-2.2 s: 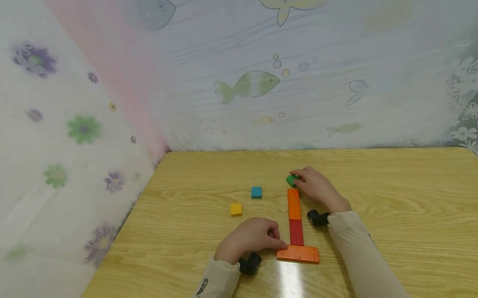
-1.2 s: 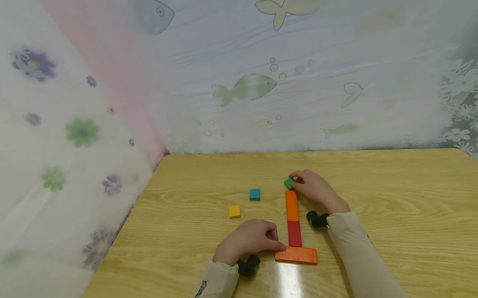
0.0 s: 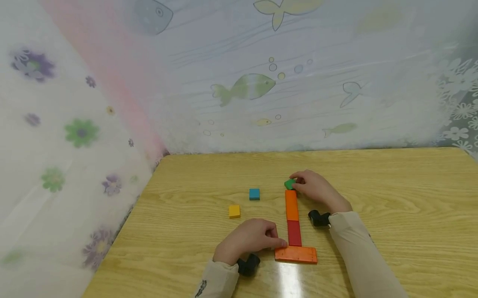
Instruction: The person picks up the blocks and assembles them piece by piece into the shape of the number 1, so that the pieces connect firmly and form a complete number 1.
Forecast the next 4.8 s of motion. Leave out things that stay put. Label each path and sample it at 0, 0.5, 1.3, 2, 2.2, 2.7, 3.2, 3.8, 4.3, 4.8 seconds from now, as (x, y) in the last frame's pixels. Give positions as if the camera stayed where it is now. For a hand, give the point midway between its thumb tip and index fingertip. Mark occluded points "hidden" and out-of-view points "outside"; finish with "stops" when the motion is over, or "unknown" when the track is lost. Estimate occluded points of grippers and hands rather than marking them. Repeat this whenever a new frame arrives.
left hand: (278, 244) (278, 241) (275, 228) (256, 194) (250, 183) (250, 178) (255, 189) (256, 194) (259, 193) (259, 191)

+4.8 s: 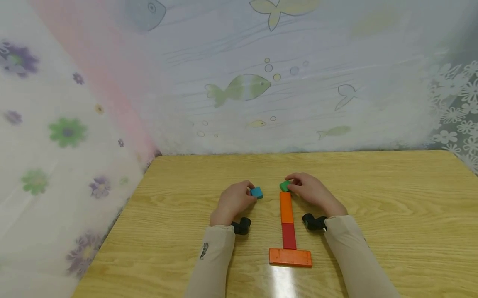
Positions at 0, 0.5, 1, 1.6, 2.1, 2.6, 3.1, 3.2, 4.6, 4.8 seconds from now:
small blue square block: (257, 193) (260, 190) (264, 191) (266, 191) (268, 190) (270, 189) (273, 187) (273, 187) stops
left hand: (254, 193) (257, 191) (261, 192) (262, 191) (264, 189) (266, 189) (267, 189) stops

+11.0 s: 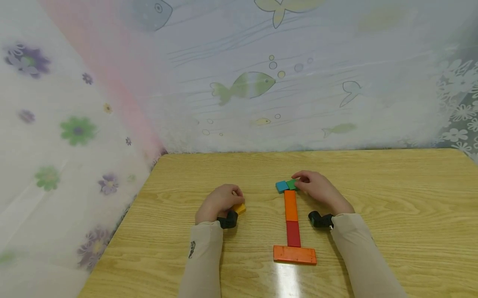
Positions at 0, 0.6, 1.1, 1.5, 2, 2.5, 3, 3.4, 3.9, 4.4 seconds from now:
small yellow square block: (240, 209) (245, 206) (247, 202) (248, 200) (249, 199) (252, 194) (253, 190) (256, 189) (260, 190) (264, 191)
left hand: (242, 200) (246, 198) (245, 195) (245, 195) (250, 201) (253, 196) (254, 191) (256, 191) (262, 191) (265, 192)

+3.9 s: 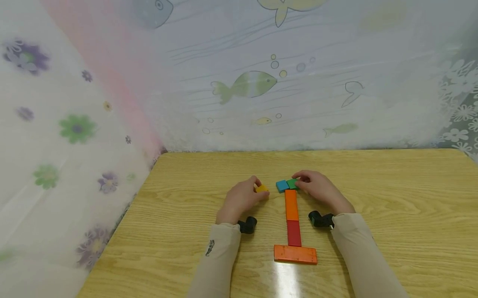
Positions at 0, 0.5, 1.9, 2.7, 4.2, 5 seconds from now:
small yellow square block: (261, 190) (265, 191) (271, 192) (273, 191) (274, 189) hidden

